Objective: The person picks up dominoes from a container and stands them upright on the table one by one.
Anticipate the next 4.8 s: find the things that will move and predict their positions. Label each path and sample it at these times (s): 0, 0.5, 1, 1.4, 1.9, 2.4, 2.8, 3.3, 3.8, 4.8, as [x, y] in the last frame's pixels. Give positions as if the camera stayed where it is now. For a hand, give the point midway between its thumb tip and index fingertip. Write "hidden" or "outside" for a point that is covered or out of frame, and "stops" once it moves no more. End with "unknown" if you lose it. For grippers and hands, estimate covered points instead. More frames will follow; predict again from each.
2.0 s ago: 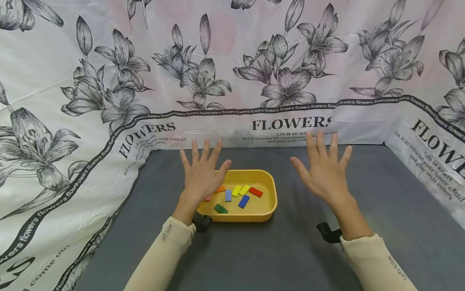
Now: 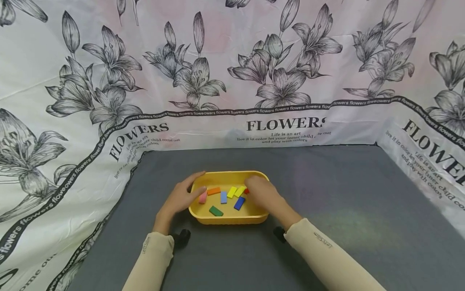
red domino: [246, 192] [246, 192] [259, 175] [285, 177] [287, 191] [286, 196] stops
right hand: [250, 192] [249, 194] [259, 178] [286, 175] [289, 193] [289, 198] [289, 198] [270, 184] [242, 203] [242, 209]

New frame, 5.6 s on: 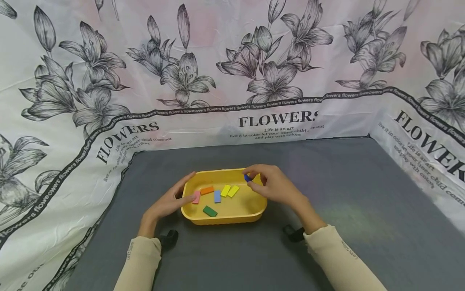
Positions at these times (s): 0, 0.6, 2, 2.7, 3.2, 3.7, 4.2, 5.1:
dark blue domino: [247, 177] [282, 171] [286, 195] stops
right hand: [249, 179] [283, 171] [289, 195] [289, 194] [285, 187] [270, 178] [245, 187] [234, 192]

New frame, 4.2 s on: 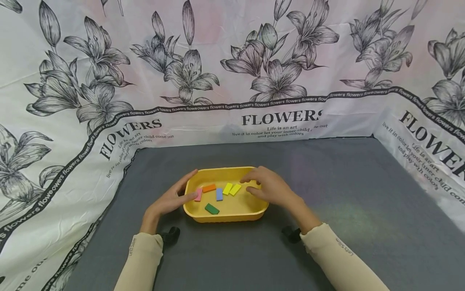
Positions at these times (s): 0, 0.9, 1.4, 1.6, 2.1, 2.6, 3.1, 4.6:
yellow domino: [235, 189] [233, 191] [233, 193] [234, 194] [234, 195] [235, 187] [249, 179] [297, 185]
right hand: [247, 186] [236, 190] [237, 192] [236, 194] [236, 195] [237, 188] [251, 180] [299, 184]

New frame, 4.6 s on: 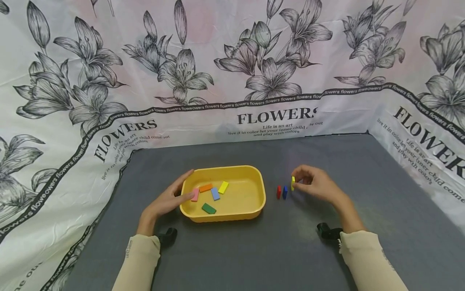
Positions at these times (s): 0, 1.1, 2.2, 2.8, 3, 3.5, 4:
right hand: [295, 182] [296, 192] [272, 177] [249, 180] [242, 183] [220, 200] [211, 205]

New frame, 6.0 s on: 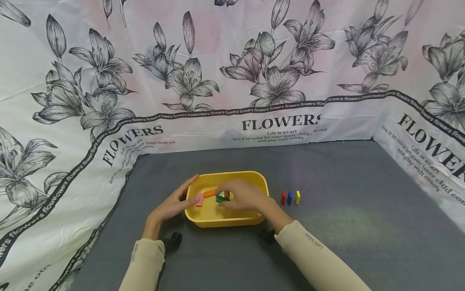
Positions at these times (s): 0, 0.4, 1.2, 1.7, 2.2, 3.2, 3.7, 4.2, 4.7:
green domino: [221, 199] [243, 189] [295, 175] [306, 181] [307, 193] [306, 195] stops
right hand: [223, 199] [245, 190] [296, 177] [306, 183] [308, 194] [309, 197] [309, 196] [302, 189] [296, 175]

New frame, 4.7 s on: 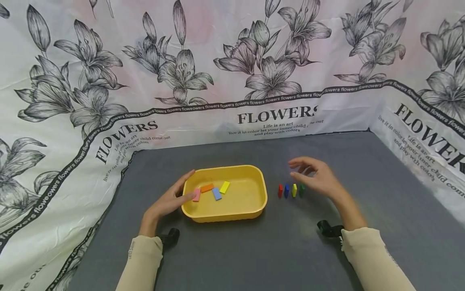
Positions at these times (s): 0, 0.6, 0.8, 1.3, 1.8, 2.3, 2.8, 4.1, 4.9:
yellow domino: [225, 187] [225, 187] [225, 187] [225, 187] [224, 190] [223, 190] [223, 192] [236, 178] [273, 169]
right hand: [292, 169] [252, 178] [243, 182] [229, 188] [226, 189] [225, 191] [225, 193] [239, 179] [275, 166]

